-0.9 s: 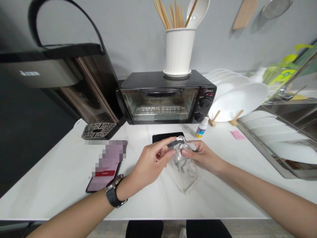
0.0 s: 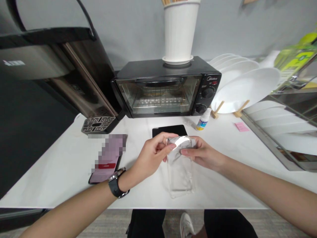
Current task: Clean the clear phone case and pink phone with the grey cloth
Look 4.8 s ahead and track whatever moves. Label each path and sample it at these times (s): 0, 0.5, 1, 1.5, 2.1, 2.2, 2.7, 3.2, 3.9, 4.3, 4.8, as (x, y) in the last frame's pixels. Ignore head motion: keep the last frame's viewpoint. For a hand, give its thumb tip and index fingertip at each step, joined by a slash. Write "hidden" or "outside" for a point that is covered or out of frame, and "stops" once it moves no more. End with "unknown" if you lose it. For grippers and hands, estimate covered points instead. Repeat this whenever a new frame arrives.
clear phone case: (180, 167) (184, 167) (181, 163) (181, 168) (174, 156) (173, 155) (177, 164) (177, 162) (178, 165) (178, 164) (177, 167)
grey cloth: (180, 151) (183, 150) (180, 145) (183, 148) (181, 164) (183, 165) (180, 148) (177, 168) (179, 151) (180, 159) (177, 155)
left hand: (178, 143)/(179, 138) (181, 151)/(182, 138) (179, 150)/(180, 137) (176, 146)/(178, 137) (164, 133)/(165, 127) (165, 133)/(166, 127) (177, 149)/(179, 139) (172, 139)/(172, 133) (176, 148)/(177, 140) (172, 139)/(173, 134) (175, 146)/(177, 139)
right hand: (181, 152)/(177, 148) (182, 147)/(180, 153) (180, 150)/(179, 147) (178, 157)/(176, 152) (179, 176)/(178, 178) (178, 173)/(180, 172) (181, 157)/(175, 149) (176, 168)/(179, 171) (178, 164)/(173, 158) (178, 158)/(177, 158) (177, 165)/(177, 161)

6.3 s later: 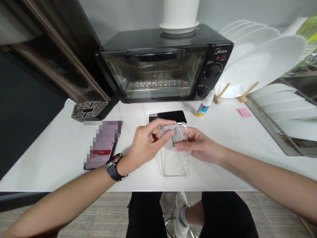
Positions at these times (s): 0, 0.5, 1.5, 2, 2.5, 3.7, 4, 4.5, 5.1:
clear phone case: (174, 150) (168, 143) (175, 151) (178, 151) (179, 155) (178, 147) (175, 149) (175, 148) (185, 141)
grey cloth: (176, 136) (177, 159) (175, 133) (178, 133) (181, 140) (182, 139) (177, 139) (177, 132) (181, 126)
left hand: (173, 131)/(174, 125) (163, 117)/(161, 112) (174, 131)/(176, 124) (178, 133)/(178, 124) (178, 133)/(177, 122) (171, 126)/(174, 118) (173, 131)/(177, 122) (173, 131)/(177, 121) (174, 130)/(174, 118)
right hand: (174, 149)/(173, 141) (177, 174)/(176, 165) (175, 141)/(173, 136) (173, 139)/(173, 133) (176, 140)/(178, 137) (173, 142)/(179, 142) (178, 144)/(174, 145) (178, 139)/(175, 134) (183, 131)/(177, 127)

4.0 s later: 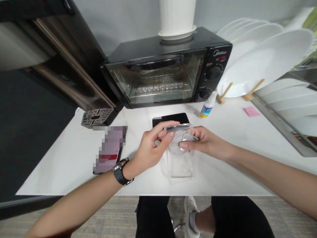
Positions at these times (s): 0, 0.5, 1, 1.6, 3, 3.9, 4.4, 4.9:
clear phone case: (179, 152) (179, 151) (189, 144) (180, 150) (179, 147) (170, 140) (178, 143) (186, 134)
grey cloth: (180, 141) (180, 135) (183, 128) (180, 140) (181, 137) (185, 154) (193, 155) (180, 130)
left hand: (175, 134)/(179, 125) (176, 135)/(180, 124) (176, 133)/(177, 121) (172, 128)/(174, 121) (175, 129)/(177, 121) (160, 117)/(158, 116) (164, 122)/(161, 112) (171, 124)/(168, 117)
right hand: (181, 148)/(178, 148) (181, 142)/(179, 137) (185, 134)/(180, 130) (179, 145)/(177, 143) (181, 142)/(177, 134) (175, 152)/(188, 156) (180, 153)/(193, 150) (183, 149)/(177, 137)

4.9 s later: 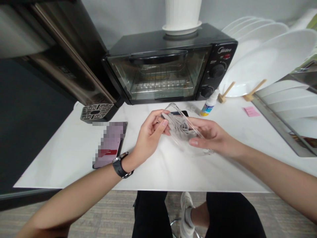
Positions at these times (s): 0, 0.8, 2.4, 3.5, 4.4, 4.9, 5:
clear phone case: (187, 131) (172, 136) (173, 137) (179, 134) (174, 132) stops
grey cloth: (182, 127) (198, 123) hidden (188, 142) (189, 135) (187, 137) (187, 138)
left hand: (172, 121)/(170, 114) (165, 115)/(166, 112) (181, 150)/(191, 148) (177, 142)/(185, 144) (181, 138)/(173, 132) (177, 136)/(174, 130) (175, 133)/(172, 127)
right hand: (184, 146)/(178, 133) (188, 118)/(190, 120) unknown

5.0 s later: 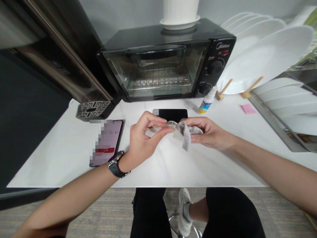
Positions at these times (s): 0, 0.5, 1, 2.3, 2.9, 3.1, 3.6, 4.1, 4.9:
grey cloth: (185, 134) (189, 137) (189, 134) (187, 147) (184, 136) (182, 131) (184, 134) (183, 130) (184, 135)
left hand: (173, 130)/(170, 124) (174, 132)/(168, 127) (174, 133)/(172, 128) (179, 140)/(176, 136) (179, 140)/(178, 141) (173, 129)/(168, 124) (175, 136)/(175, 132) (176, 136)/(174, 134) (182, 144)/(183, 144)
right hand: (184, 143)/(181, 133) (183, 144)/(183, 136) (181, 142)/(184, 136) (185, 140)/(185, 141) (181, 137)/(189, 142) (186, 138)/(184, 132) (182, 145)/(185, 142) (184, 145)/(185, 141) (182, 146)/(187, 144)

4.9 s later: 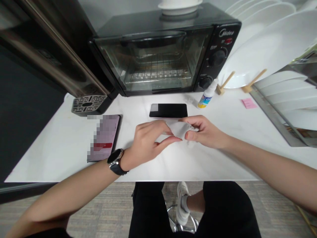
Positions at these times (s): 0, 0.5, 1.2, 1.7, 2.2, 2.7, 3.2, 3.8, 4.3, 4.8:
clear phone case: (169, 128) (167, 129) (168, 128) (169, 125) (169, 126) (170, 126) (175, 116) (168, 127) (174, 137) (168, 130)
grey cloth: (182, 130) (180, 129) (181, 128) (182, 129) (183, 128) (183, 130) (187, 128) (185, 142) (186, 133) (174, 142)
left hand: (181, 139)/(181, 139) (176, 133)/(174, 135) (175, 134)/(173, 132) (171, 132)/(178, 124) (169, 131)/(172, 122) (171, 132)/(176, 124) (150, 106)/(154, 96) (163, 116)/(156, 98) (176, 128)/(174, 104) (170, 122)/(165, 100)
right hand: (180, 141)/(186, 139) (178, 144)/(184, 140) (182, 144)/(186, 139) (181, 142)/(183, 137) (182, 141)/(185, 137) (181, 146)/(185, 137) (185, 141)/(191, 133) (180, 147)/(181, 144) (177, 134)/(180, 132) (176, 145)/(175, 138)

